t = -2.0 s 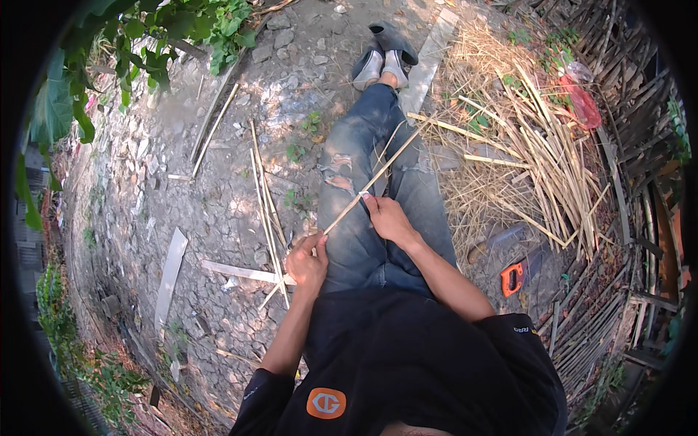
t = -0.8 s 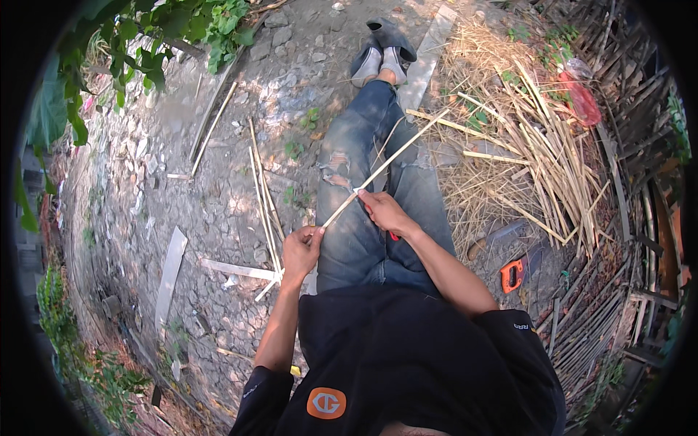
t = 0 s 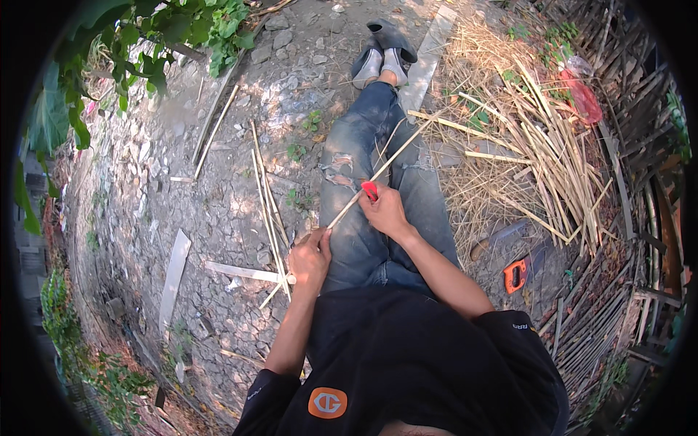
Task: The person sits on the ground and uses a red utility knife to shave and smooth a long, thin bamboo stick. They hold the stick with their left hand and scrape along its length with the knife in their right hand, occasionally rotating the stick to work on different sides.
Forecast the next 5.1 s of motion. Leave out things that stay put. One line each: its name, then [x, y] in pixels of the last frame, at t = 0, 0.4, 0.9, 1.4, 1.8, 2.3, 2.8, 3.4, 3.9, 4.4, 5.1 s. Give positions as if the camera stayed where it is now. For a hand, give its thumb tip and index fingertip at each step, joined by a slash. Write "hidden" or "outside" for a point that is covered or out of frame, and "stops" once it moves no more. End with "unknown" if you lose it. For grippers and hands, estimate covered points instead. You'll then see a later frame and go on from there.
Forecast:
long thin bamboo stick: [349, 207] [358, 189] [371, 170] [368, 174] [364, 194] [366, 168] [366, 160] [365, 164] [361, 162] [357, 167] [231, 170]
red utility knife: [372, 194] [384, 189] [382, 187] [369, 214] [432, 158] [385, 198] [380, 202] [355, 228] [353, 224] [367, 189] [359, 221]
left hand: [327, 231]/[323, 230] [328, 226]/[330, 233] [338, 229]/[346, 237] [339, 230]/[347, 245] [328, 256]/[337, 270] [331, 237]/[347, 255] [337, 239]/[347, 234] [334, 239]/[346, 242] [327, 238]/[342, 245] [327, 242]/[341, 248] [265, 203]/[283, 189]
right hand: [360, 194]/[363, 186] [364, 186]/[367, 188] [359, 185]/[363, 193] [358, 218]/[380, 217] [422, 153]/[433, 168] [369, 200]/[386, 202] [362, 206]/[372, 204] [349, 229]/[368, 224] [344, 231]/[364, 224] [354, 198]/[373, 193] [336, 240]/[338, 216]

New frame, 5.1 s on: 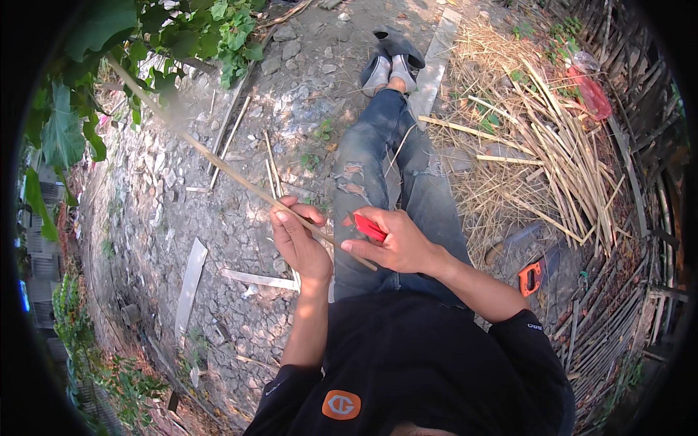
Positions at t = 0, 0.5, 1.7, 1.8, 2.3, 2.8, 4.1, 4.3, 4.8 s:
long thin bamboo stick: [244, 182] [265, 116] [381, 215] [375, 216] [367, 229] [361, 235] [364, 252] [341, 244] [342, 255]
red utility knife: [370, 229] [414, 197] [394, 229] [400, 206] [413, 191] [402, 200] [471, 140] [449, 159] [480, 125]
left hand: [278, 212]/[295, 199] [313, 207]/[280, 189] [374, 229]/[380, 225] [370, 230]/[376, 226] [359, 243]/[367, 244] [357, 248]/[362, 243] [332, 281]/[343, 276] [325, 275]/[335, 270] [325, 282]/[334, 276]
right hand: [347, 247]/[349, 224] [404, 202]/[412, 194] [385, 233]/[403, 230] [396, 206]/[413, 207] [407, 193]/[422, 197] [392, 205]/[408, 206] [463, 131]/[467, 147] [444, 157]/[453, 170] [473, 125]/[475, 145]

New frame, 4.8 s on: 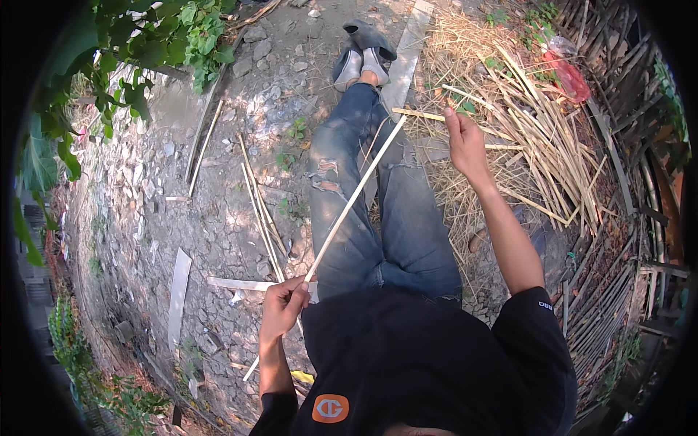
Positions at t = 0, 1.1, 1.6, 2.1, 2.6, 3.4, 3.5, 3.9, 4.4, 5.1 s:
long thin bamboo stick: [321, 255] [320, 220] [319, 231] [318, 217] [315, 202] [320, 206] [326, 207] [319, 206] [313, 237] [321, 221]
red utility knife: [453, 113] [337, 218] [395, 139] [335, 212] [338, 181] [347, 210] [337, 226] [337, 200] [456, 107] [350, 188]
left hand: [306, 283]/[315, 277] [313, 250]/[320, 239] [312, 261]/[316, 247] [315, 241]/[312, 228] [310, 231]/[307, 220] [318, 231]/[315, 215] [322, 230]/[319, 213] [316, 232]/[313, 215] [309, 265]/[306, 253] [317, 241]/[313, 226]
right hand: [446, 113]/[449, 134] [331, 228]/[355, 214] [385, 139]/[399, 151] [327, 224]/[350, 212] [335, 172]/[355, 168] [343, 215]/[363, 208] [336, 234]/[353, 222] [333, 211]/[348, 194] [449, 106]/[450, 120] [350, 186]/[368, 182]

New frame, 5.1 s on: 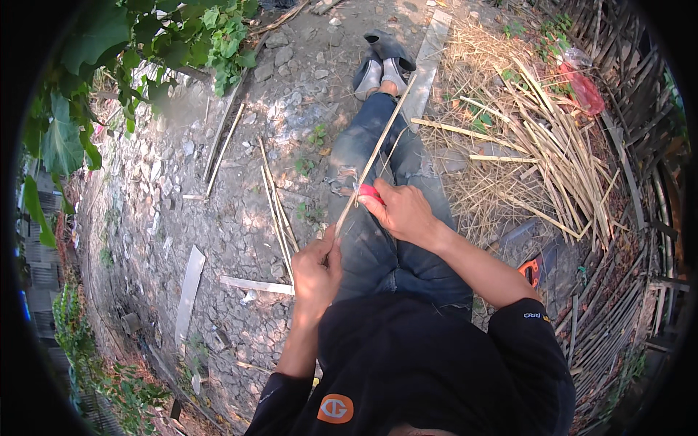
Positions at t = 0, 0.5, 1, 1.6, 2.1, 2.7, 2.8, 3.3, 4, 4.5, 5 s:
long thin bamboo stick: [340, 225] [339, 238] [347, 220] [343, 264] [356, 238] [364, 232] [364, 230] [342, 229] [347, 227] [332, 253] [366, 222]
red utility knife: [370, 194] [463, 130] [356, 235] [469, 130] [417, 143] [424, 155] [429, 150] [364, 227] [365, 226] [447, 145] [422, 153]
left hand: [335, 244]/[332, 230] [331, 265]/[335, 253] [338, 242]/[342, 236] [319, 287]/[325, 281] [332, 268]/[346, 274] [354, 251]/[362, 248] [351, 254]/[358, 249] [341, 242]/[340, 234] [342, 241]/[347, 243] [325, 267]/[335, 272] [346, 254]/[353, 248]
right hand: [370, 191]/[387, 189] [459, 128]/[460, 150] [350, 242]/[367, 234] [461, 121]/[459, 138] [398, 144]/[391, 157] [397, 154]/[394, 171] [402, 148]/[404, 165] [360, 229]/[380, 227] [361, 226]/[380, 225] [442, 142]/[445, 163] [392, 157]/[395, 171]

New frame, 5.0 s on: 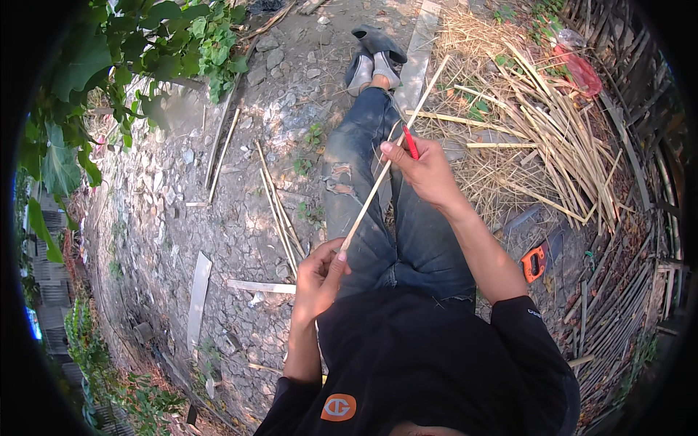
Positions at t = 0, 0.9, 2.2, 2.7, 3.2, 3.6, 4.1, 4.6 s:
long thin bamboo stick: [360, 218] [338, 258] [345, 220] [333, 201] [332, 235] [343, 251] [336, 245] [343, 210]
red utility knife: [411, 145] [432, 128] [355, 238] [352, 201] [432, 130] [399, 155] [453, 131] [368, 223]
left hand: [343, 251]/[350, 245] [327, 278]/[325, 267] [338, 251]/[338, 231] [324, 237]/[324, 217] [323, 267]/[331, 253] [333, 274]/[340, 260] [320, 283]/[331, 271] [332, 248]/[339, 231]
right hand: [380, 152]/[386, 166] [431, 118]/[438, 131] [348, 246]/[367, 235] [347, 195]/[373, 187] [427, 133]/[434, 153] [387, 161]/[402, 167] [442, 125]/[429, 135] [352, 232]/[365, 225]

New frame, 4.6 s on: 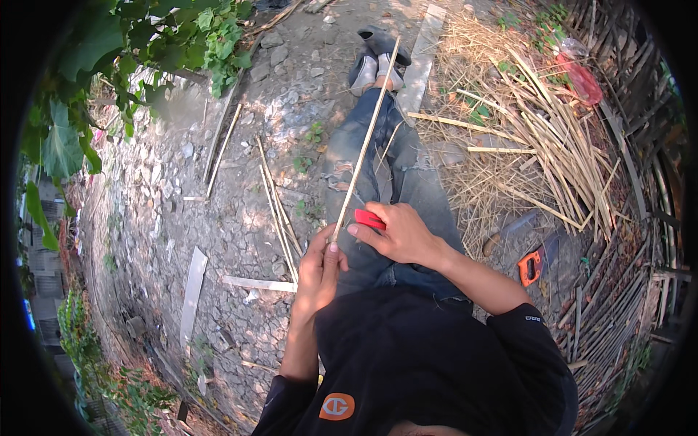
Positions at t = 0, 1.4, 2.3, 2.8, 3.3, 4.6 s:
long thin bamboo stick: [345, 207] [344, 222] [346, 232] [353, 217] [343, 233] [354, 245]
red utility knife: [370, 220] [371, 224] [447, 141] [379, 204] [372, 190] [434, 132]
left hand: [333, 245]/[339, 228] [340, 249]/[339, 230] [336, 275]/[334, 253] [347, 260]/[344, 238] [341, 258]/[340, 238] [350, 266]/[346, 253]
right hand: [353, 229]/[366, 223] [357, 231]/[377, 233] [430, 133]/[429, 146] [351, 211]/[356, 216] [359, 200]/[380, 201] [415, 131]/[425, 148]

